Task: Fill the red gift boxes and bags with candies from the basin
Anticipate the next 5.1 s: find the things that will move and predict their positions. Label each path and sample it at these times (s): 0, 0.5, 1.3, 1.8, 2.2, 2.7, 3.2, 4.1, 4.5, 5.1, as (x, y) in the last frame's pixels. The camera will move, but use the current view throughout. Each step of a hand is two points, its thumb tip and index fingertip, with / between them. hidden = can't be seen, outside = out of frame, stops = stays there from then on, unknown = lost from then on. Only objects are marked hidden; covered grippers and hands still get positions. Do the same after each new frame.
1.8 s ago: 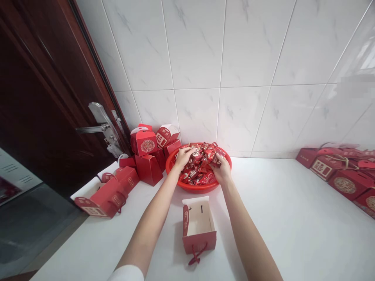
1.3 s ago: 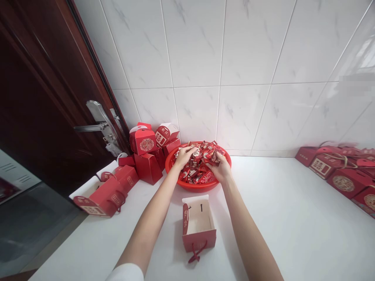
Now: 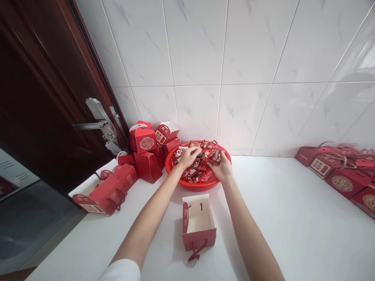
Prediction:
red gift box with cord handles: (199, 226) (199, 226) (199, 226) (199, 226) (199, 226) (199, 226) (199, 226) (204, 224) stops
handful of red wrapped candies: (213, 156) (211, 156) (211, 157) (212, 158) (215, 154) (217, 159) (215, 163) (216, 178) (205, 204) (206, 201)
white and red snack packet: (179, 153) (179, 153) (182, 151) (187, 147) (186, 153) (191, 170) (189, 181) (198, 212) (203, 229) (203, 229)
left hand: (202, 149)/(203, 151) (204, 152)/(202, 145) (184, 155)/(182, 150) (186, 149)/(185, 143) (188, 151)/(186, 145) (196, 167)/(194, 157) (200, 166)/(198, 167) unknown
right hand: (218, 148)/(215, 148) (214, 150)/(212, 149) (215, 149)/(214, 149) (211, 151)/(214, 152) (209, 154)/(213, 152) (206, 161)/(206, 155) (202, 165)/(205, 157) (207, 187)/(206, 181) (207, 209)/(199, 210) (207, 207)/(203, 210)

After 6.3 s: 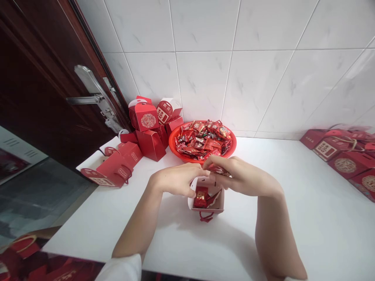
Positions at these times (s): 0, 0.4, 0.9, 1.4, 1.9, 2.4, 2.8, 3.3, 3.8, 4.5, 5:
red gift box with cord handles: (207, 198) (207, 198) (209, 198) (211, 200) (211, 199) (214, 197) (213, 198) (215, 199) (231, 197) (231, 200) (231, 200)
handful of red wrapped candies: (214, 171) (207, 195) (212, 193) (212, 193) (212, 193) hidden hidden hidden hidden hidden hidden
left hand: (194, 194)/(202, 186) (194, 195)/(204, 184) (196, 197)/(212, 181) (205, 187)/(215, 175) (201, 185)/(208, 184) (210, 190)/(205, 191) (221, 198)/(210, 184) (210, 201)/(219, 185) (229, 202)/(227, 172) (228, 187)/(214, 189) (218, 191)/(218, 192)
right hand: (211, 177)/(208, 179) (212, 187)/(205, 186) (227, 172)/(220, 161) (230, 204)/(225, 193) (224, 200)/(233, 194) (226, 197)/(231, 174) (217, 202)/(218, 180) (222, 197)/(216, 181) (232, 187)/(232, 179) (233, 191)/(233, 179) (233, 192)/(233, 178)

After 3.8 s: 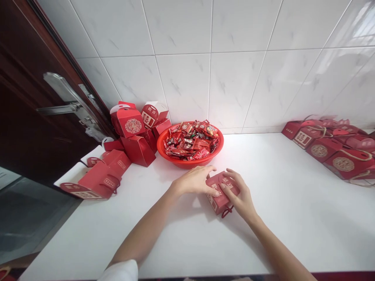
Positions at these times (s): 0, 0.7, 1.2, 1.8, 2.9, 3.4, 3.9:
left hand: (219, 198)/(216, 170) (217, 184)/(204, 187) (208, 188)/(209, 190) (224, 188)/(228, 187) (223, 196)/(227, 186) (222, 176)/(233, 175) (229, 179)/(222, 170)
right hand: (221, 183)/(221, 175) (222, 186)/(222, 175) (222, 188)/(222, 174) (224, 185)/(225, 171) (254, 200)/(247, 192) (234, 178)/(229, 170) (217, 168)/(219, 161)

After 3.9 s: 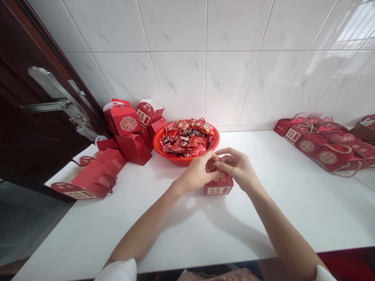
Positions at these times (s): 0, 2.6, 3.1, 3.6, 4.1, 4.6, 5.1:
red gift box with cord handles: (219, 180) hidden (316, 162) stops
red gift box with cord handles: (81, 180) (81, 180) (87, 183) (135, 186) (184, 190) (206, 180) (204, 180)
left hand: (225, 173)/(218, 165) (180, 179)/(182, 175) (74, 163)/(75, 160) unknown

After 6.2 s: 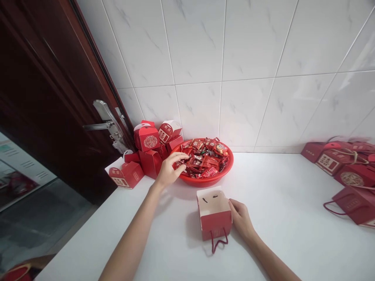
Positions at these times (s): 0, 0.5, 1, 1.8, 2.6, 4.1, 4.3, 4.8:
red snack packet with striped end: hidden hidden hidden (212, 152) (205, 186) (201, 161) (200, 160) (198, 164)
dark red patterned snack packet: hidden hidden hidden (203, 157) (230, 170) (216, 178) stops
left hand: (185, 164)/(189, 160) (186, 165)/(189, 164) (188, 168)/(188, 159) (204, 160)/(201, 161) (199, 177)/(202, 157) (205, 163)/(201, 158) (203, 160)/(199, 157) (198, 157)/(202, 155)
right hand: (225, 198)/(231, 214) (226, 197)/(232, 214) (225, 198)/(232, 214) (231, 181)/(227, 185) (227, 160)/(229, 166) (209, 166)/(207, 164) (202, 179)/(205, 168) (201, 182)/(207, 170)

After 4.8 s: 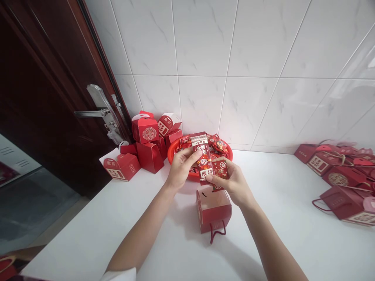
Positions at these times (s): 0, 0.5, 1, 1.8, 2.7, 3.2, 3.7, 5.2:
red snack packet with striped end: (203, 158) (200, 156) (203, 157) (204, 159) (211, 162) (210, 157) (220, 151) (220, 149)
dark red patterned snack packet: (220, 173) (219, 173) (221, 173) (223, 172) (222, 170) (219, 171) (231, 164) (231, 164)
left hand: (203, 151)/(206, 150) (201, 149)/(203, 147) (204, 152)/(206, 153) (206, 154)/(208, 154) (215, 159)/(213, 164) (217, 162)/(215, 164) (186, 154)/(186, 153) (192, 147)/(191, 146)
right hand: (206, 176)/(210, 165) (204, 178)/(210, 164) (207, 179)/(213, 165) (208, 181)/(214, 163) (220, 158)/(217, 157) (212, 162)/(209, 162) (223, 158)/(220, 159) (224, 157)/(222, 159)

